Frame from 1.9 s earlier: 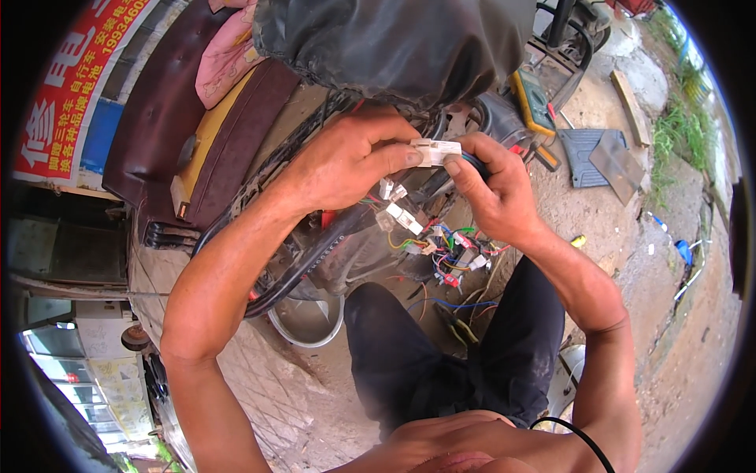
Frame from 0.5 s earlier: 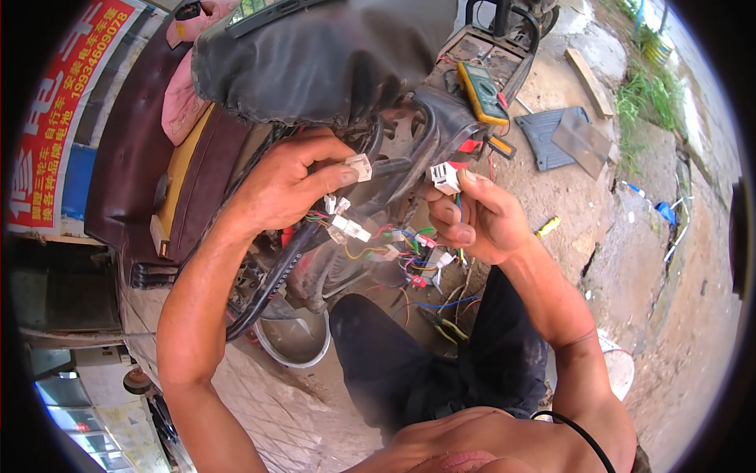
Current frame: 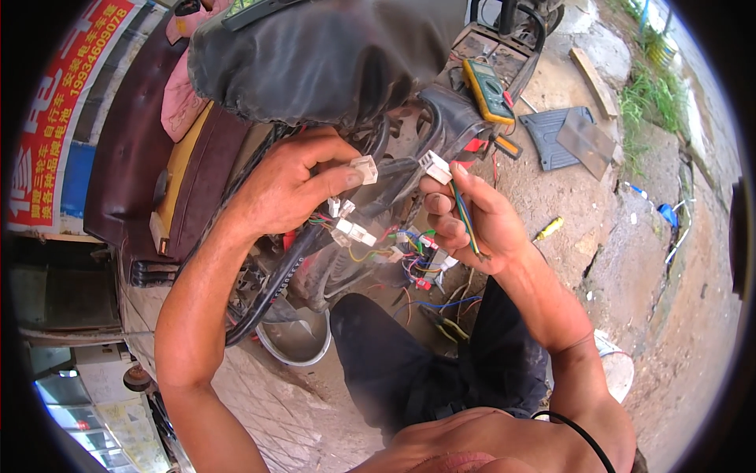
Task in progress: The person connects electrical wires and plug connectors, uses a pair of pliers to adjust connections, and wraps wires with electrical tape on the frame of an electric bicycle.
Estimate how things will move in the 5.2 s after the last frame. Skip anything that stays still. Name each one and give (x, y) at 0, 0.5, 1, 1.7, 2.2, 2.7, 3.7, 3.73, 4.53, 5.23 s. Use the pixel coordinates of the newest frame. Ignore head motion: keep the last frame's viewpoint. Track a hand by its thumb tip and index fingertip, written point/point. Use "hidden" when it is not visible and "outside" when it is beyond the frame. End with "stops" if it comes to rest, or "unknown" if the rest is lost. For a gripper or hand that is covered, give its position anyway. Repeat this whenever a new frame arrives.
white plug with green, yellow and blue wires: (437, 169) (432, 173) (454, 196) (427, 207) (421, 183) (409, 191) (398, 180) stops
off-white harness socket connector: (365, 170) (366, 170) (367, 172) (362, 180) (358, 184) (361, 182) (372, 178) stops
left hand: (353, 177)/(355, 165) (356, 179)/(356, 165) (353, 177)/(356, 166) (345, 188)/(352, 170) (339, 193)/(354, 176) (344, 190)/(355, 175) (354, 188)/(362, 173) stops
right hand: (462, 162)/(425, 185) (458, 169)/(433, 200) (474, 186)/(455, 232) (454, 211)/(410, 221) (422, 198)/(415, 172) (426, 192)/(397, 199) (405, 194)/(400, 169) (404, 193)/(401, 168) (399, 196)/(398, 182) (400, 195)/(405, 179)

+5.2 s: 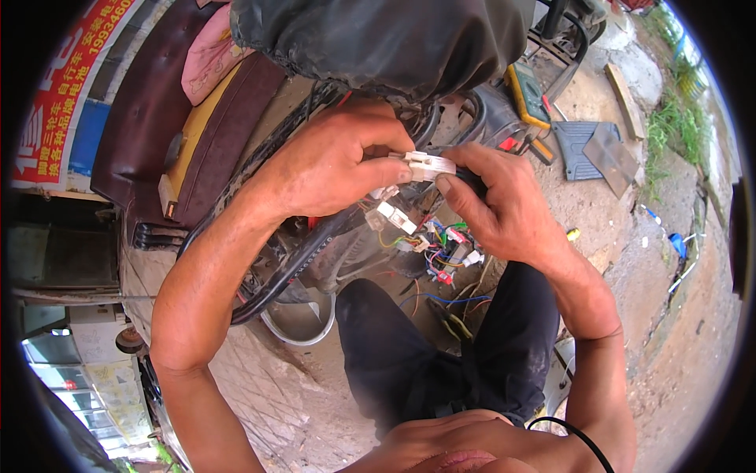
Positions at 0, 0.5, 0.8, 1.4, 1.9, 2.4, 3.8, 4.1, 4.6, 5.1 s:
white plug with green, yellow and blue wires: (441, 168) (438, 164) (437, 159) (436, 157) (429, 161) (434, 170) (416, 179) (416, 181) (406, 179) (418, 178)
off-white harness socket connector: (417, 166) (416, 163) (415, 161) (417, 157) (412, 161) (411, 164) (400, 178) stops
left hand: (396, 174)/(403, 157) (398, 172)/(401, 156) (399, 170)/(398, 156) (400, 164)/(398, 152) (397, 168)/(402, 152) (397, 147)/(409, 135) (405, 167)/(420, 141) (424, 283)/(435, 263) (429, 262)/(430, 256) (385, 259)/(381, 231)
right hand: (446, 184)/(452, 168) (449, 178)/(455, 164) (447, 176)/(446, 158) (448, 169)/(453, 158) (441, 175)/(442, 161) (470, 188)/(461, 199) (454, 236)/(439, 230) (451, 247)/(437, 241) (449, 251)/(436, 239) (461, 228)/(454, 214)

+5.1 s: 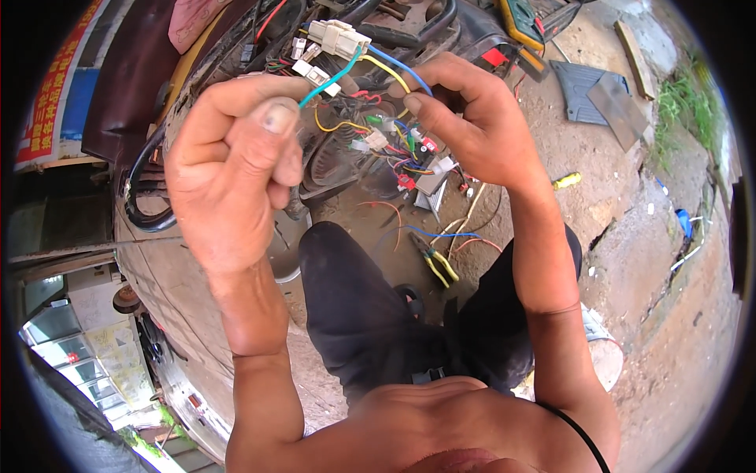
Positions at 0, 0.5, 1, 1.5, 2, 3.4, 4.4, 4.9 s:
white plug with green, yellow and blue wires: (353, 45) (348, 45) (345, 43) (354, 49) (354, 49) (354, 49) (345, 54) (355, 62)
bundle of multicolored wires with connectors: (408, 156) (408, 156) (408, 156) (405, 161) (421, 162) (426, 238) (381, 167) (381, 167)
left hand: (280, 101)/(289, 83) (295, 156)/(296, 111) (316, 169)/(282, 113) (346, 208)/(326, 173) (359, 203)/(351, 175) (302, 232)/(301, 207) (323, 181)/(316, 168) (389, 225)/(391, 226)
right hand: (413, 105)/(404, 90) (443, 105)/(430, 98) (459, 87)/(437, 99) (414, 144)/(402, 139) (424, 133)/(420, 133) (433, 190)/(430, 188) (380, 129)/(347, 96) (344, 107)/(338, 94)

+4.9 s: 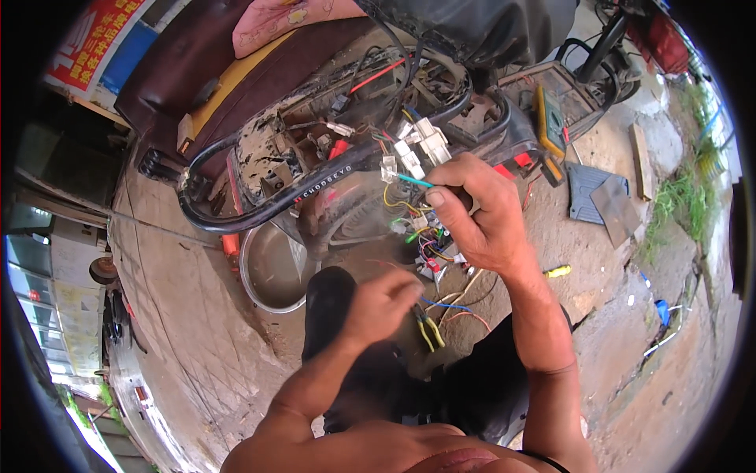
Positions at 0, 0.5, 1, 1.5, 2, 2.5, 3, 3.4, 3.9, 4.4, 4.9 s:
white plug with green, yellow and blue wires: (437, 150) (448, 154) (455, 155) (450, 142) (444, 142) (441, 147) (441, 146) (439, 140) stops
pliers with yellow and green handles: (425, 324) (433, 328) (428, 336) (364, 291) (381, 259) (388, 227) (393, 220) (400, 213) (401, 208) (243, 203) (395, 218)
left hand: (418, 287)/(417, 288) (432, 354)/(424, 363) (433, 334)/(430, 344) (369, 329)/(372, 340) (391, 321)/(420, 288) (397, 280)/(404, 243) (386, 257)/(389, 239) (397, 266)/(398, 253) (406, 270)/(416, 254) (292, 244)/(311, 218) (419, 248)/(414, 229)
right hand: (438, 194)/(437, 182) (438, 202)/(440, 190) (443, 200)/(446, 189) (439, 179)/(443, 179) (433, 181)/(435, 177) (424, 201)/(428, 192) (430, 203)/(434, 194) (438, 190)/(441, 198) (435, 189)/(437, 188) (455, 174)/(449, 153) (483, 151)/(457, 151)

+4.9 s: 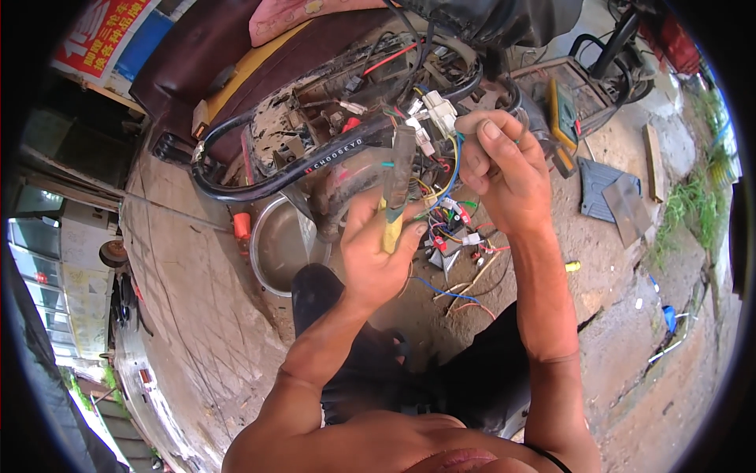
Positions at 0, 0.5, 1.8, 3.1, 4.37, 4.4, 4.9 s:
pliers with yellow and green handles: (396, 195) (316, 118) (394, 199) (390, 190) (362, 142) (362, 142) (379, 227)
left hand: (420, 227)/(415, 207) (381, 176)/(379, 171) (408, 246)/(405, 214) (401, 250)/(406, 234) (410, 188)/(417, 179) (411, 187)/(418, 178) (405, 270)/(412, 242)
right hand: (485, 125)/(458, 125) (443, 176)/(422, 153) (440, 178)/(437, 168) (446, 164)/(444, 167) (441, 194)/(467, 184) (437, 194)/(462, 184) (441, 176)/(440, 163)

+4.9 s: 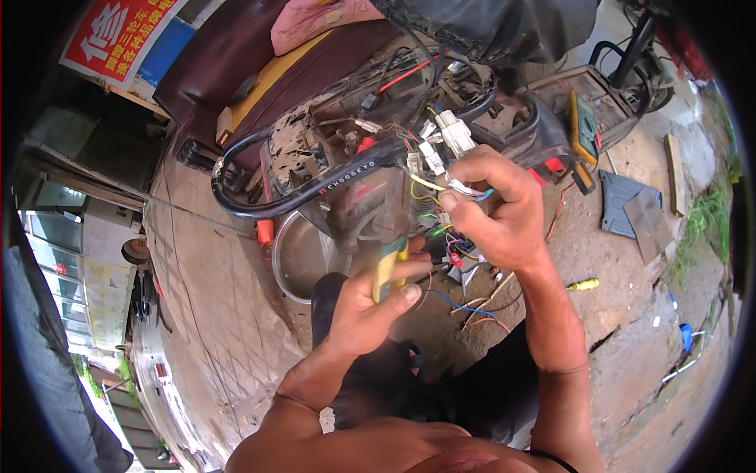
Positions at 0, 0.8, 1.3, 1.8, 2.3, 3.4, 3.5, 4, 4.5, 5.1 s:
white plug with green, yellow and blue wires: (458, 137) (457, 139) (463, 142) (460, 141) (460, 141) (461, 134) (468, 131) (479, 132) (468, 135) (460, 128)
pliers with yellow and green handles: (391, 246) (407, 232) (408, 231) (415, 221) (408, 226) (392, 220) (319, 203) (431, 324) (444, 327) (472, 341)
left hand: (415, 289)/(423, 261) (421, 273)/(421, 246) (415, 262)/(409, 251) (420, 275)/(427, 267) (413, 287)/(419, 268) (391, 254)/(395, 232) (362, 243)/(363, 222) (424, 337)/(422, 326) (442, 333)/(439, 323) (481, 194)/(495, 149)
right hand: (450, 200)/(449, 187) (448, 208)/(447, 194) (455, 210)/(458, 197) (455, 192)/(458, 199) (463, 196)/(465, 199) (445, 206)/(484, 202) (453, 209)/(489, 198) (511, 199)/(486, 171) (521, 178)/(522, 162) (515, 182)/(518, 167)

